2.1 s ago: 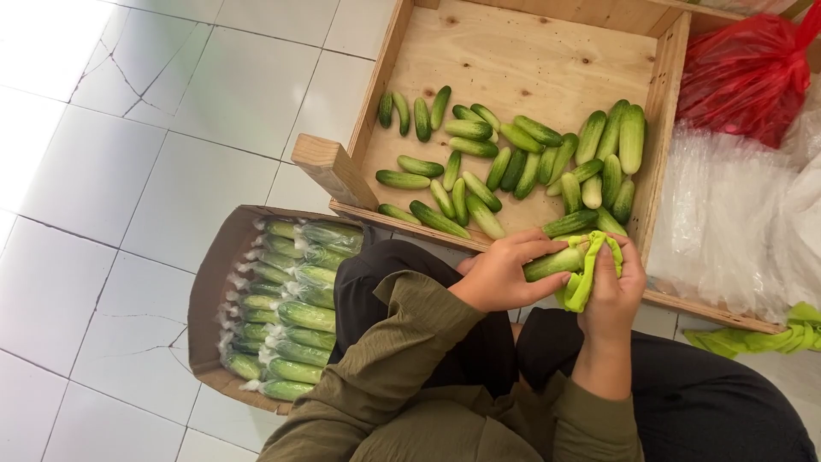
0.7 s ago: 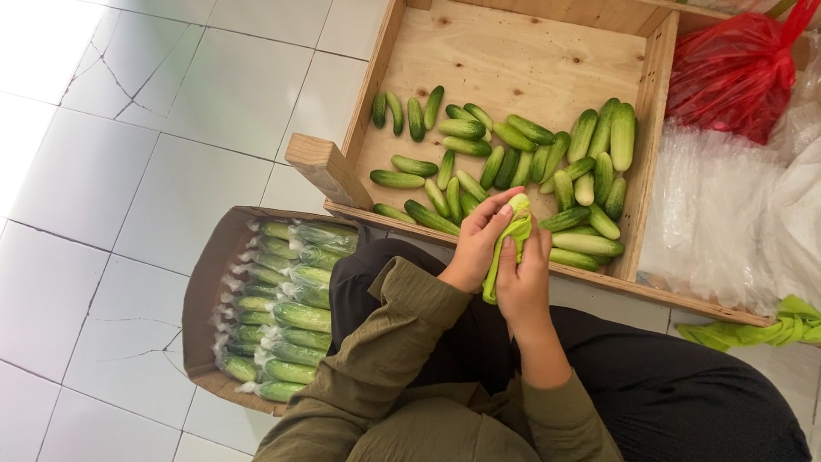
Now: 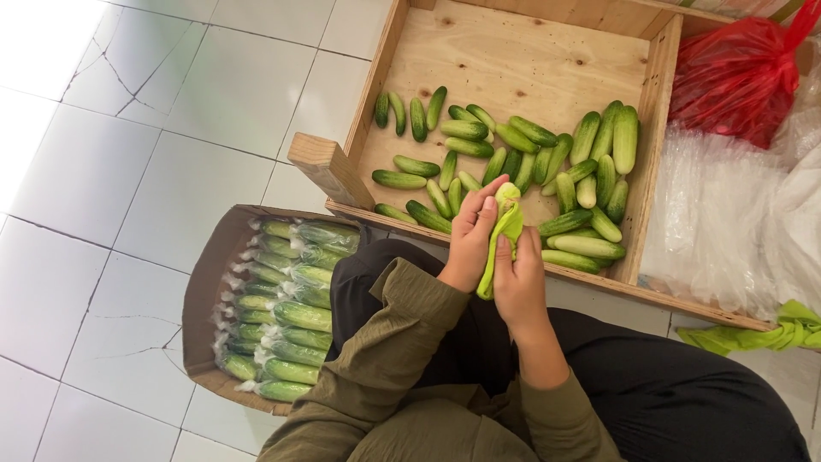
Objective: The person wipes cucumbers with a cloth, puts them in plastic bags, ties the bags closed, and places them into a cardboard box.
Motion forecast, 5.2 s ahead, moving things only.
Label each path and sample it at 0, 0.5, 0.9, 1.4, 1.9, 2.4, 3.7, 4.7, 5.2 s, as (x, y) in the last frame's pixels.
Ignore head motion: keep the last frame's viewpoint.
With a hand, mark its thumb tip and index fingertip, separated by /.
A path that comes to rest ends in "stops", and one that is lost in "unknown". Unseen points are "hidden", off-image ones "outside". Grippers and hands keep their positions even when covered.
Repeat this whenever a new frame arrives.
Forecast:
green cucumber: (503, 216) (479, 216) (515, 234) (517, 227) (474, 208) (525, 241) (500, 216) (494, 216) (523, 245)
lime green cloth: (503, 241) (486, 264) (515, 261) (527, 243) (482, 246) (533, 238) (497, 256) (488, 269) (537, 231)
left hand: (486, 198)/(499, 176) (460, 192)/(470, 178) (515, 213)/(534, 200) (531, 216)/(532, 195) (466, 189)/(455, 172) (532, 223)/(540, 206) (488, 198)/(494, 184) (481, 194)/(489, 195) (537, 224)/(534, 212)
right hand: (507, 233)/(499, 224) (498, 250)/(487, 255) (534, 237)/(512, 248) (546, 221)/(512, 228) (479, 246)/(486, 222) (550, 213)/(543, 205) (507, 236)/(538, 208) (499, 241)/(512, 214) (557, 208)/(555, 192)

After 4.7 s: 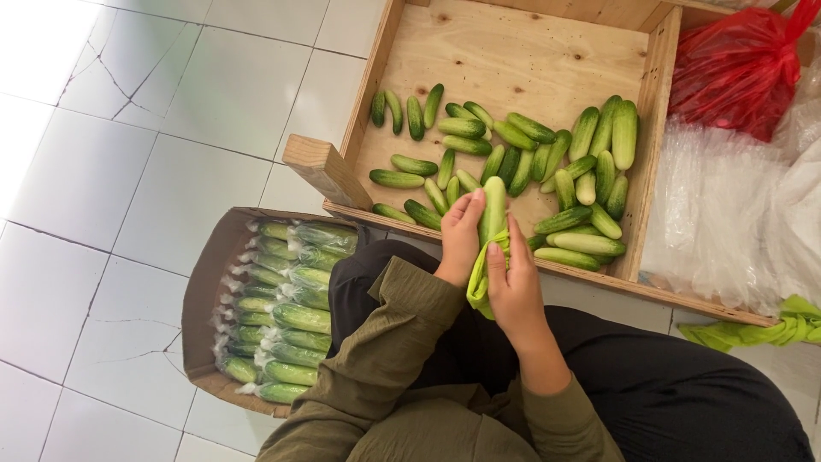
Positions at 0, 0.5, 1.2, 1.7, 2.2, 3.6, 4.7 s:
green cucumber: (493, 216) (522, 244) (483, 207) (529, 257) (511, 221) (490, 215) (494, 218)
lime green cloth: (486, 269) (536, 230) (487, 261) (552, 235) (528, 225) (496, 237) (494, 246)
left hand: (479, 193)/(488, 193) (536, 222)/(533, 211) (462, 193)/(465, 180) (552, 236)/(546, 216) (502, 204)/(507, 193) (474, 195)/(480, 181) (483, 197)/(491, 197)
right hand: (496, 241)/(510, 213) (555, 206)/(554, 191) (498, 233)/(502, 208) (578, 218)/(562, 198) (525, 230)/(531, 207) (495, 240)/(512, 206) (492, 239)/(512, 207)

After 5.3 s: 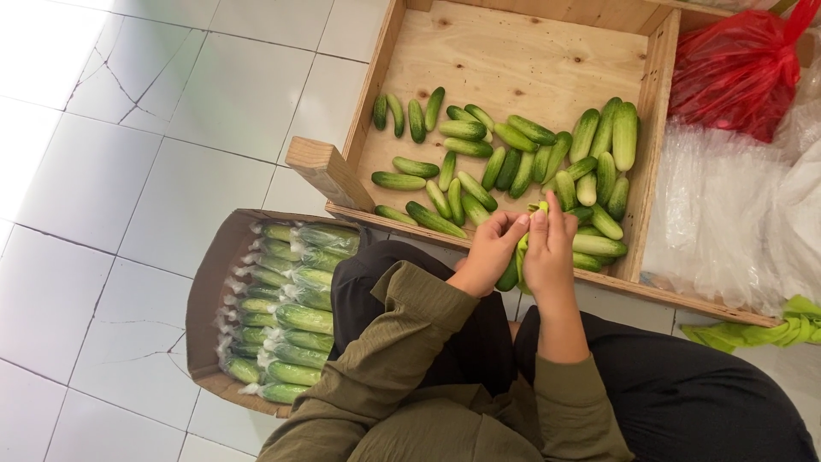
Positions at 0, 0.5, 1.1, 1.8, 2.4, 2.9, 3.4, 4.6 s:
green cucumber: (518, 254) (505, 229) (518, 247) (507, 231) (520, 260) (510, 250) (502, 236) (517, 236)
lime green cloth: (526, 244) (509, 225) (520, 245) (504, 244) (538, 245) (522, 243) (508, 255) (520, 257)
left hand: (526, 215)/(532, 219) (496, 200)/(499, 195) (523, 212)/(526, 220) (504, 201)/(510, 208) (550, 230)/(543, 234) (521, 208)/(525, 215) (498, 200)/(501, 202) (521, 202)/(523, 191)
right hand: (540, 213)/(552, 191) (508, 225)/(523, 198) (520, 230)/(548, 204) (507, 236)/(529, 203) (565, 216)/(550, 222) (531, 228)/(539, 201) (521, 251)/(510, 222) (535, 221)/(535, 211)

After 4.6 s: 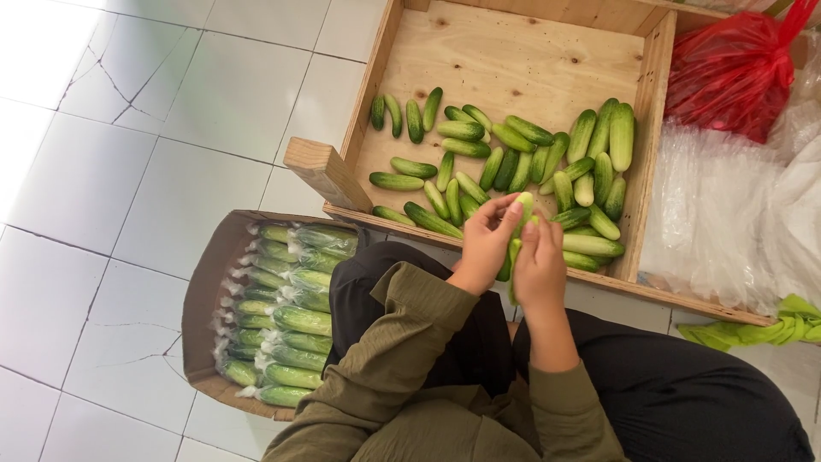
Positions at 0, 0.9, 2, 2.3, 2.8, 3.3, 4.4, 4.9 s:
green cucumber: (514, 236) (533, 267) (531, 272) (511, 241) (527, 267) (522, 234) (519, 257) (636, 295)
lime green cloth: (518, 257) (554, 254) (553, 245) (518, 252) (542, 259) (523, 246) (526, 247) (535, 263)
left hand: (519, 202)/(521, 191) (559, 242)/(550, 235) (553, 240)/(546, 248) (509, 204)/(516, 215) (541, 224)/(539, 235) (513, 209)/(523, 212) (540, 231)/(529, 229) (642, 261)/(639, 272)
right hand: (533, 221)/(532, 210) (578, 214)/(566, 242) (573, 211)/(579, 216) (529, 226)/(534, 214) (549, 217)/(545, 220) (530, 217)/(544, 201) (526, 262)/(549, 233) (648, 282)/(638, 266)

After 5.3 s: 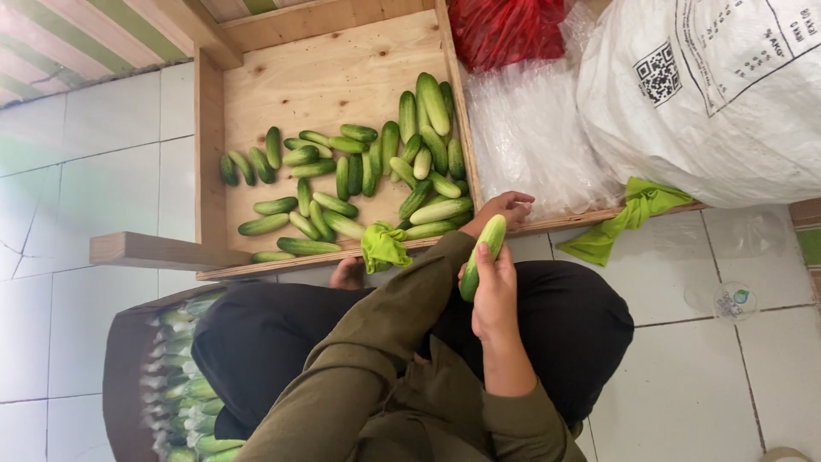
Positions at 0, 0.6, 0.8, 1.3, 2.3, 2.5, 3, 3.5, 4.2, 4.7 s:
green cucumber: (482, 255) (514, 243) (505, 242) (477, 251) (491, 260) (470, 266) (423, 255) (355, 257) (321, 280) (305, 273)
clear plastic bag: hidden hidden (511, 169) (500, 187) (434, 256) (409, 285) (371, 266) (307, 239) (302, 250) (290, 278)
left hand: (531, 207)/(532, 199) (567, 185)/(565, 171) (541, 188)/(536, 185) (491, 203)/(494, 203) (415, 272)/(422, 267) (389, 313)/(393, 312) (340, 267)/(340, 223) (305, 248)/(300, 239) (303, 268)/(294, 262) (317, 288)/(317, 259)
right hand: (484, 239)/(484, 229) (510, 236)/(520, 223) (506, 234)/(510, 222) (477, 242)/(477, 233) (476, 246)/(493, 240) (452, 251)/(464, 247) (396, 262)/(415, 238) (336, 273)/(349, 229) (315, 297)/(320, 266) (273, 294)/(288, 258)

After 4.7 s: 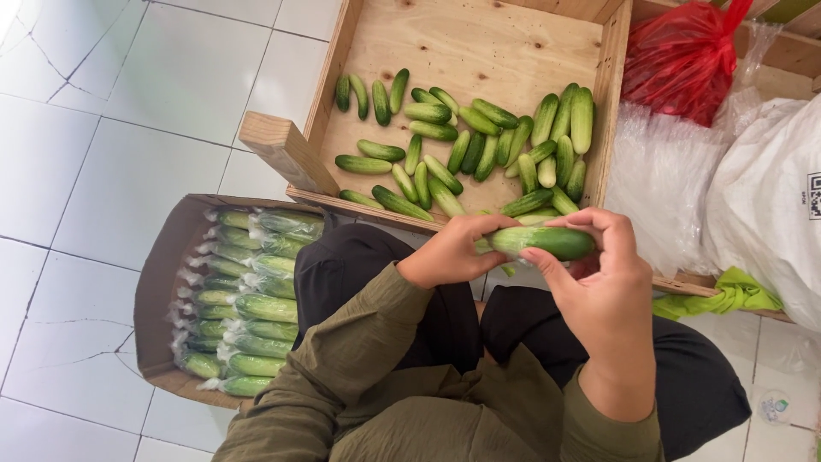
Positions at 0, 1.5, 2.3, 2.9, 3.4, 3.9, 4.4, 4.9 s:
green cucumber: (539, 243) (481, 245) (464, 230) (464, 235) (462, 238) (459, 236) (457, 244) (456, 252)
clear plastic bag: (516, 240) (484, 200) (446, 174) (453, 186) (442, 181) (436, 178) (433, 192) (445, 208)
left hand: (513, 257)/(524, 229) (497, 221)/(506, 208) (459, 188)/(469, 185) (475, 194)/(479, 190) (455, 183)/(464, 185) (448, 182)/(457, 186) (449, 183)/(459, 185) (460, 188)/(470, 197)
right hand: (530, 254)/(569, 226) (576, 218)/(579, 203) (506, 256)/(507, 235) (488, 255)/(493, 247) (476, 265)/(484, 241) (454, 258)/(452, 247) (480, 264)/(480, 244) (476, 267)/(469, 256)

